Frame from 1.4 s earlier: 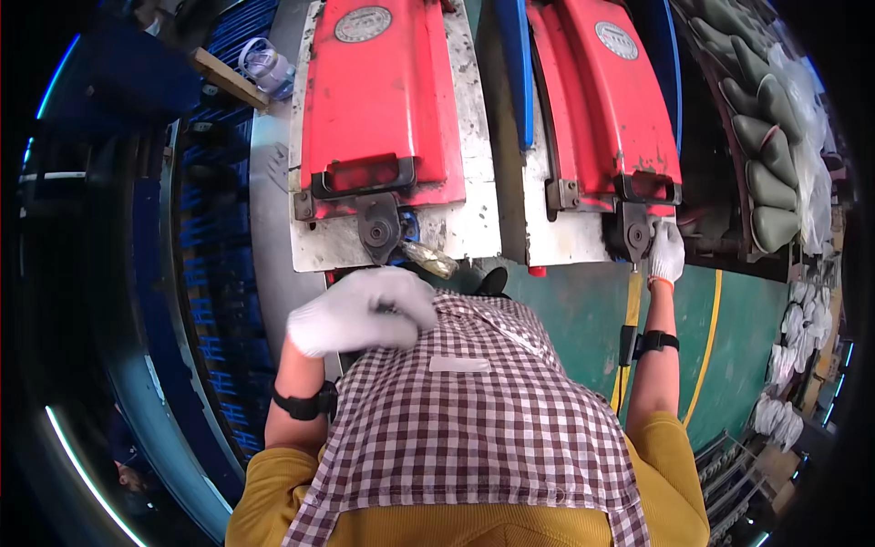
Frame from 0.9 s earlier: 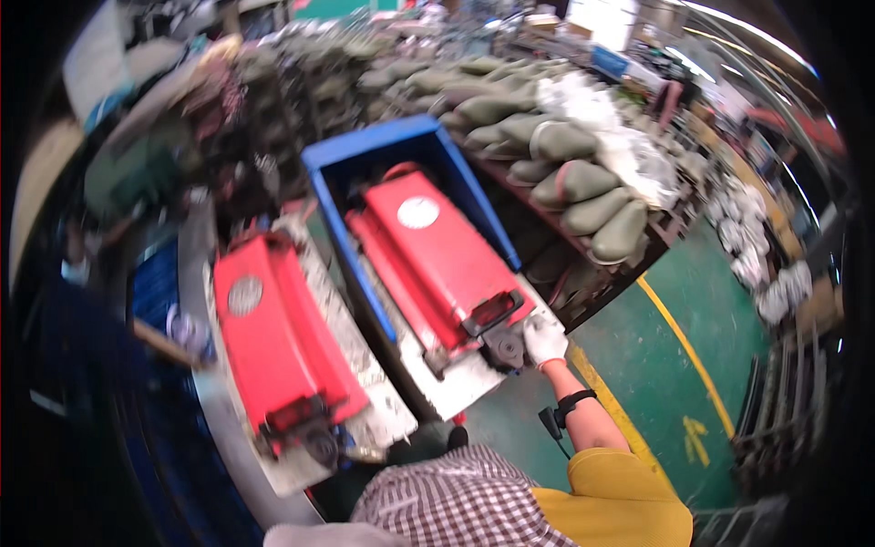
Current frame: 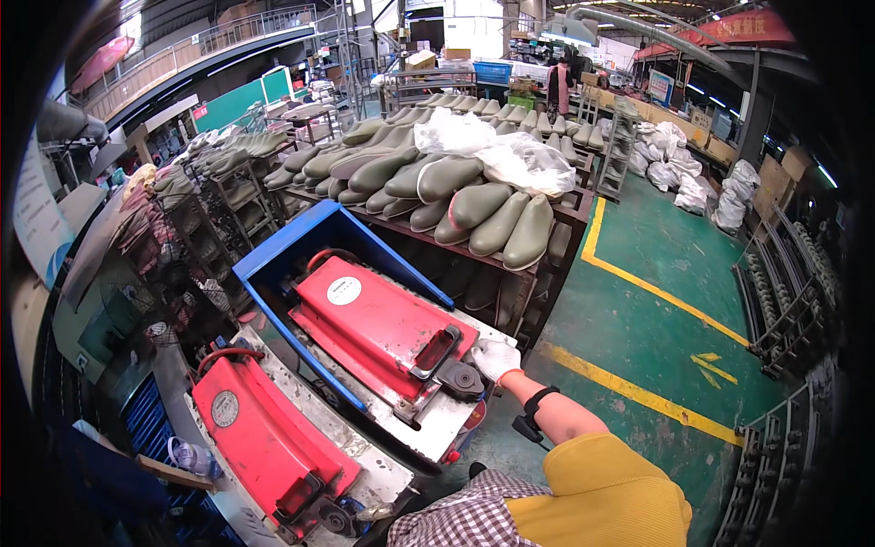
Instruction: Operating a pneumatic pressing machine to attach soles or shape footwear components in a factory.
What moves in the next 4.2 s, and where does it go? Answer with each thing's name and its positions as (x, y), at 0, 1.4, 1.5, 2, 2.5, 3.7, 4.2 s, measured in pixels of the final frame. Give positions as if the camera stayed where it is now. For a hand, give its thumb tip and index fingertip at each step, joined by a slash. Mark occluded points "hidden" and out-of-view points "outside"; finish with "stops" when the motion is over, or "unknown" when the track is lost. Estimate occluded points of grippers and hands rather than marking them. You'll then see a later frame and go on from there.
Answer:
red press lid: (267, 438) (258, 446) (260, 444) (269, 434) (243, 442) (191, 400) (191, 400)
brass-handled locking lever: (362, 517) (362, 517) (361, 516) (362, 546) (337, 541) stops
left hand: outside (309, 514)/(296, 501) (318, 506)/(306, 497) (332, 484)/(324, 487) (238, 462)/(222, 437) outside/(281, 538) outside
right hand: (474, 349)/(477, 349) (404, 468)/(390, 456) (382, 503)/(377, 489) (363, 530)/(374, 545) (337, 511)/(345, 512) (308, 535)/(295, 525) outside

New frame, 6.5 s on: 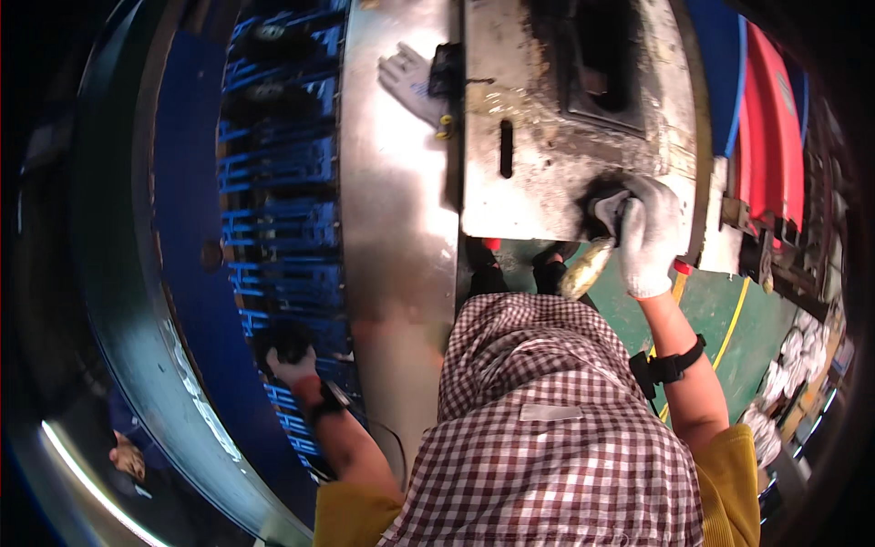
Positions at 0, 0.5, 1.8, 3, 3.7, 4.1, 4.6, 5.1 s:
red press lid: (772, 130) (772, 130) (772, 130) (772, 130) (772, 130) (772, 130) (772, 130) (819, 125)
brass-handled locking lever: (592, 260) (592, 260) (592, 260) (621, 273) (745, 278) (745, 278) (745, 278) hidden
brass-handled locking lever: (767, 276) (767, 276) (767, 276) (767, 276) (767, 276) (757, 272) (742, 288) (750, 293)
black leather shoe: (283, 342) (456, 182) (600, 33) hidden hidden hidden hidden hidden
left hand: (270, 347)/(277, 336) (424, 272)/(443, 187) unknown
right hand: (635, 201)/(632, 178) (514, 253)/(512, 159) (571, 76)/(604, 30) (557, 290)/(535, 251) (724, 267)/(697, 236) (757, 265)/(753, 270) (741, 286)/(738, 277) (738, 159)/(758, 146)

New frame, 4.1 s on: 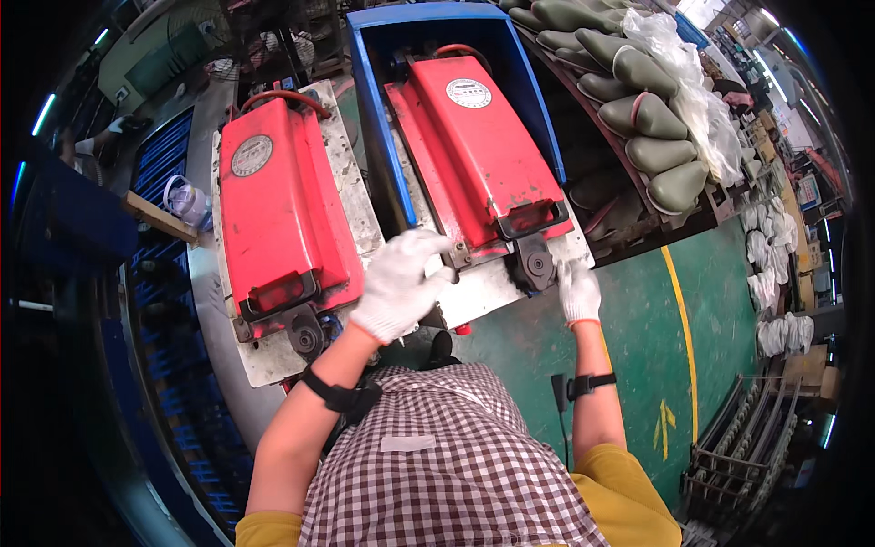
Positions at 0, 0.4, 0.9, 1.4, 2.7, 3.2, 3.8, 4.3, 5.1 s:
red press lid: (479, 148) (479, 148) (543, 70) (526, 44) stops
brass-handled locking lever: (561, 271) (528, 305) stops
black leather shoe: hidden hidden (487, 179) (490, 200) (181, 360) (177, 364) (173, 347) (165, 359) (161, 407)
left hand: (440, 273)/(441, 247) (480, 281)/(498, 252) (514, 103)/(530, 79) (365, 144)/(364, 125) (258, 343)/(241, 295) (276, 367)/(231, 313) (292, 370)/(207, 318) (275, 379)/(229, 325) (210, 406)/(228, 390)
right hand: (559, 264)/(566, 269) (530, 303)/(536, 294) (472, 196)/(492, 163) (537, 205)/(512, 198) (317, 293)/(268, 345) (291, 356)/(291, 270) (289, 339)/(292, 260) (298, 378)/(279, 288) (253, 433)/(217, 393)

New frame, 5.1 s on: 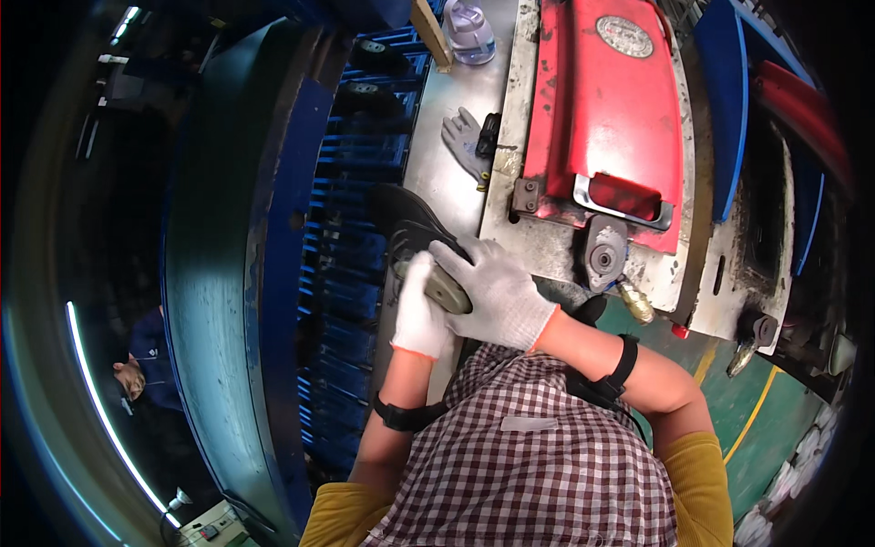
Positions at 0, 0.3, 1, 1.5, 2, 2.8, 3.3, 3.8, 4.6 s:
red press lid: (807, 116) (807, 116) (807, 116) (807, 116) (807, 116) (807, 116) (807, 116) (817, 139) (742, 173)
black leather shoe: (421, 246) (388, 212) (344, 172) (344, 172) (344, 172) hidden hidden hidden hidden
black leather shoe: hidden hidden hidden (304, 331) (358, 310) (775, 226) (768, 190) (766, 206) hidden
left hand: (419, 253)/(443, 243) (374, 200)/(380, 200) (315, 298)/(321, 299) (284, 330)/(295, 327) (341, 336)/(363, 303) (771, 302)/(701, 109) unknown
right hand: (455, 310)/(441, 244) (497, 315)/(492, 264) (535, 329)/(534, 300) (544, 340)/(536, 312) (504, 337)/(493, 303) (768, 247)/(788, 227) (748, 219)/(765, 200) (751, 223)/(781, 212) (719, 351)/(700, 337)

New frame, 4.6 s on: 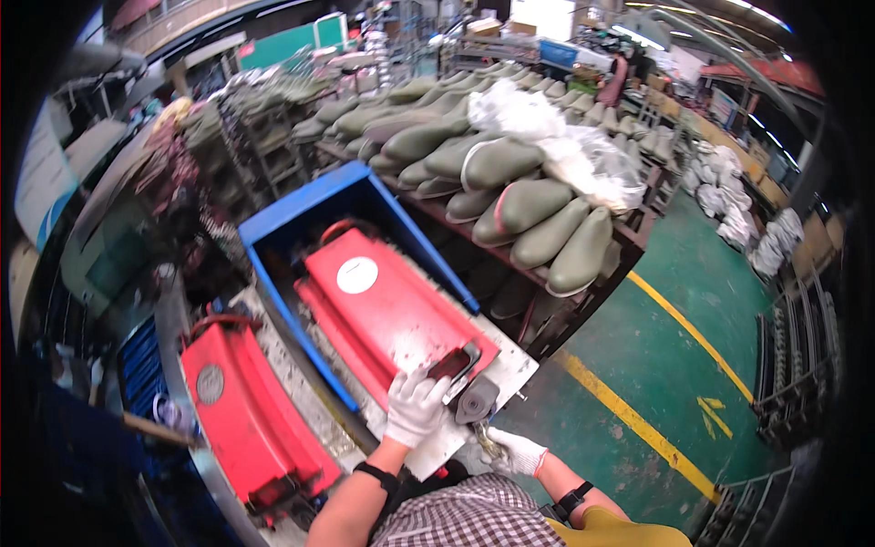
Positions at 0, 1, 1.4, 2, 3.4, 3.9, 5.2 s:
brass-handled locking lever: (343, 516) (343, 516) (333, 521) (330, 517) (317, 528) (313, 535) (307, 538)
brass-handled locking lever: (485, 435) (504, 395) stops
left hand: (438, 398)/(448, 381) (294, 502)/(285, 491) (315, 481)/(301, 484) (319, 481)/(307, 477) stops
right hand: (490, 428)/(470, 440) (402, 461)/(404, 463) (341, 520)/(341, 502) (337, 514)/(344, 500) stops

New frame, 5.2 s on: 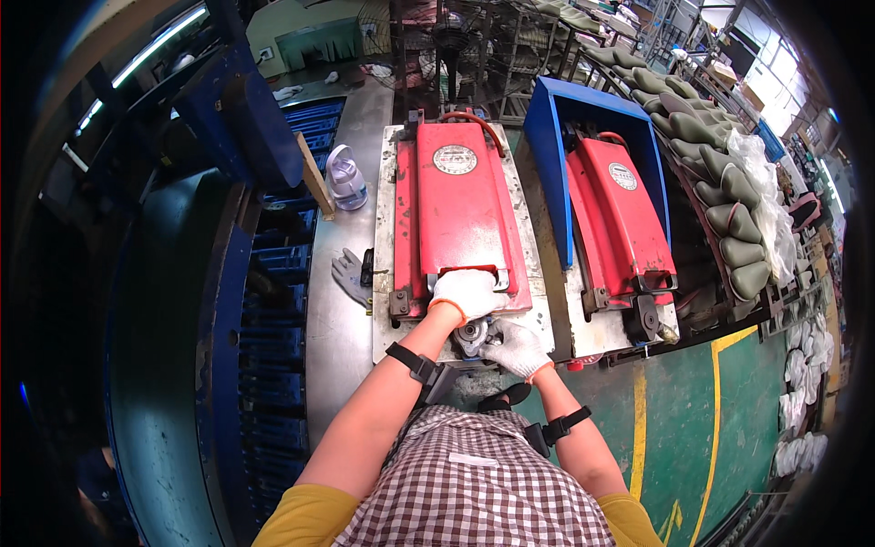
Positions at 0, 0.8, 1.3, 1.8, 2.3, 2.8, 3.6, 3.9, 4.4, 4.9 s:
red press lid: (459, 212) (459, 212) (459, 212) (459, 212) (459, 212) (461, 209) (506, 125) (474, 125) stops
brass-handled locking lever: (488, 341) (489, 341) (489, 340) (488, 339) (473, 369) (454, 363) (443, 344) stops
black leather shoe: hidden hidden hidden hidden hidden hidden (448, 237) (455, 241) (405, 302) (373, 323)
left hand: (506, 300)/(484, 295) (504, 300)/(483, 296) (506, 301)/(484, 295) (506, 300)/(484, 295) (506, 301)/(482, 297) (504, 299)/(484, 293) (482, 124)/(484, 77) (382, 233)/(385, 203) (393, 321)/(399, 301) (369, 360)/(372, 331)
right hand: (479, 351)/(492, 340) (479, 351)/(490, 338) (479, 351)/(491, 340) (479, 351)/(491, 340) (461, 350)/(463, 361) (436, 381)/(448, 399) (435, 260)/(457, 224) (497, 245)/(491, 232) (455, 321)/(437, 310) (430, 336)/(412, 332)

